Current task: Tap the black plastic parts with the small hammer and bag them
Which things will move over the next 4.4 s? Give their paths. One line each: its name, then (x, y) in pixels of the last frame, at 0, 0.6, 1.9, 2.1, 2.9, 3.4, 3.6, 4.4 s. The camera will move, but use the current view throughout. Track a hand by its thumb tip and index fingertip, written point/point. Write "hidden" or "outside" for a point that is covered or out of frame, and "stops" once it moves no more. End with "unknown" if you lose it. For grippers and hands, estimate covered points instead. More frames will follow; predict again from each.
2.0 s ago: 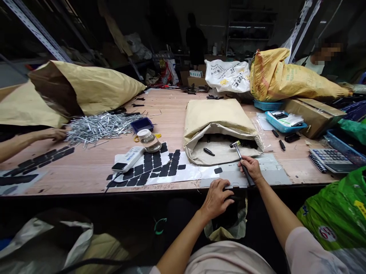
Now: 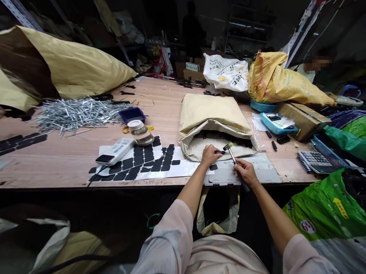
small hammer: (236, 165) (237, 160) (238, 158) (239, 158) (239, 161) (233, 164) (238, 161) (237, 162)
black plastic part: hidden hidden hidden (207, 138) (221, 151) (219, 151) (221, 152) hidden
left hand: (222, 154)/(221, 151) (223, 155)/(222, 152) (206, 135)/(203, 136) (208, 139)/(206, 139) (221, 153)/(221, 150) (221, 153)/(221, 150) (221, 154)/(221, 151) (219, 157)/(219, 154)
right hand: (234, 165)/(231, 159) (235, 161)/(233, 155) (236, 157)/(233, 154) (237, 157)/(234, 153) (237, 163)/(234, 156) (233, 164)/(230, 158) (236, 161)/(234, 157) (236, 161)/(234, 157)

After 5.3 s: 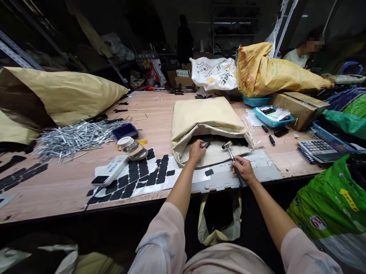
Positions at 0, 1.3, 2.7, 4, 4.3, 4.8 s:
black plastic part: (205, 145) (215, 152) hidden hidden hidden hidden
black plastic part: hidden hidden (219, 140) (217, 153) stops
left hand: (204, 149)/(205, 143) (216, 157)/(215, 145) (221, 140)/(219, 140) (216, 155)/(216, 153) stops
right hand: (232, 162)/(231, 158) (226, 166)/(224, 160) (231, 159)/(230, 157) (228, 164)/(226, 158) stops

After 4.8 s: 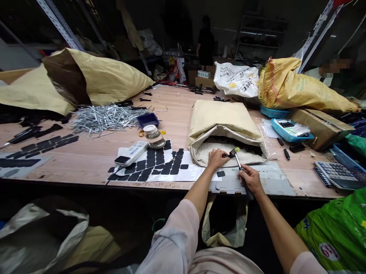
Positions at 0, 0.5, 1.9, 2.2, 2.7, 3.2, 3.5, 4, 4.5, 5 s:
black plastic part: (227, 155) (238, 180) hidden hidden hidden hidden hidden hidden hidden hidden
black plastic part: hidden hidden (226, 155) (228, 154) (227, 155) (227, 155) (228, 157) (237, 206) hidden hidden
left hand: (229, 159)/(228, 156) (234, 182)/(232, 181) (222, 157)/(223, 156) (229, 157)/(228, 154) (230, 157)/(229, 155) (230, 159)/(228, 155) (230, 157)/(229, 155) (239, 208)/(238, 200) (233, 145)/(231, 145) (227, 157)/(227, 155)
right hand: (239, 171)/(237, 165) (245, 166)/(243, 163) (245, 165)/(243, 162) (244, 167)/(242, 163) (240, 170)/(238, 163) (237, 171)/(235, 165) (246, 164)/(244, 163) stops

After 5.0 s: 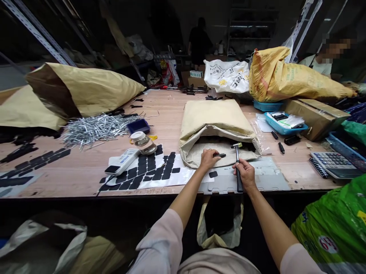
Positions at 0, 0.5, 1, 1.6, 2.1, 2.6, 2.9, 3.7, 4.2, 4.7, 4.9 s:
black plastic part: (220, 155) (220, 155) (222, 155) (221, 155) (230, 203) hidden hidden hidden hidden hidden hidden
black plastic part: hidden hidden hidden hidden hidden hidden hidden (214, 145) (223, 154) stops
left hand: (220, 156)/(220, 154) (220, 156)/(221, 154) (221, 156)/(221, 154) (221, 156)/(220, 155) (232, 211)/(231, 201) (208, 143)/(206, 141) (201, 141)/(202, 140) (214, 148)/(214, 144) (222, 157)/(223, 154) stops
right hand: (236, 162)/(235, 160) (233, 170)/(232, 163) (230, 169)/(229, 162) (232, 158)/(232, 158) (235, 157)/(235, 157) (234, 158)/(234, 157) (234, 157)/(234, 157) (235, 157)/(234, 157) (237, 156)/(235, 156) (232, 164)/(231, 164) (231, 165)/(229, 166)

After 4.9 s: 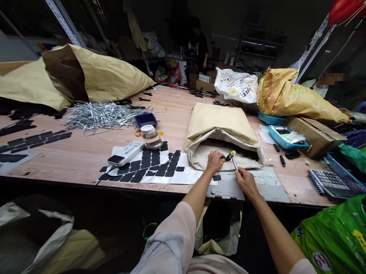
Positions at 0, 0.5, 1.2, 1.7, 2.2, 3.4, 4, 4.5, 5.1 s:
small hammer: (238, 172) (237, 169) (245, 171) (244, 171) (245, 172) (243, 171) (243, 171) (244, 172) (242, 188)
black plastic part: (225, 158) (225, 158) (236, 208) hidden hidden hidden hidden hidden hidden
black plastic part: hidden hidden hidden hidden hidden hidden (230, 156) (228, 166) (228, 176)
left hand: (224, 159)/(226, 158) (226, 161)/(225, 158) (234, 211)/(237, 204) (199, 143)/(190, 134) (190, 136)/(192, 135) (217, 146)/(219, 143) (232, 161)/(229, 161) (228, 169)/(229, 165) (228, 179)/(229, 175)
right hand: (236, 170)/(234, 171) (234, 170)/(232, 170) (245, 165)/(242, 164) (244, 165)/(240, 167) (244, 165)/(241, 168) (242, 166)/(239, 170) (242, 166)/(239, 168) (242, 166)/(239, 168) (241, 192)/(240, 185)

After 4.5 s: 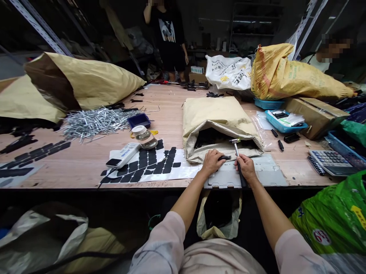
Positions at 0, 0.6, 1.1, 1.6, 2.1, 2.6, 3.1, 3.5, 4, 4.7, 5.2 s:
small hammer: (239, 161) (237, 177) (237, 177) (242, 162) (243, 164) (243, 164) (243, 164) (243, 166) (241, 176) (240, 161) (242, 161)
black plastic part: (224, 158) (225, 166) (225, 166) (226, 165) (226, 189) hidden hidden hidden hidden hidden hidden
black plastic part: hidden hidden hidden hidden hidden hidden (225, 153) (225, 166) (225, 165) (225, 165) (226, 169)
left hand: (224, 160)/(225, 156) (225, 169)/(225, 165) (226, 169)/(226, 165) (226, 169)/(225, 165) (227, 192)/(227, 187) (213, 145)/(214, 143) (224, 156)/(224, 154) (227, 170)/(225, 164) (227, 167)/(226, 164) (227, 167)/(226, 165) (229, 171)/(228, 171)
right hand: (236, 156)/(234, 158) (236, 181)/(235, 174) (234, 183)/(233, 175) (239, 163)/(238, 162) (240, 161)/(238, 161) (240, 161)/(238, 161) (240, 161)/(238, 161) (241, 163)/(239, 162) (239, 180)/(238, 173) (238, 163)/(236, 160) (240, 155)/(237, 155)

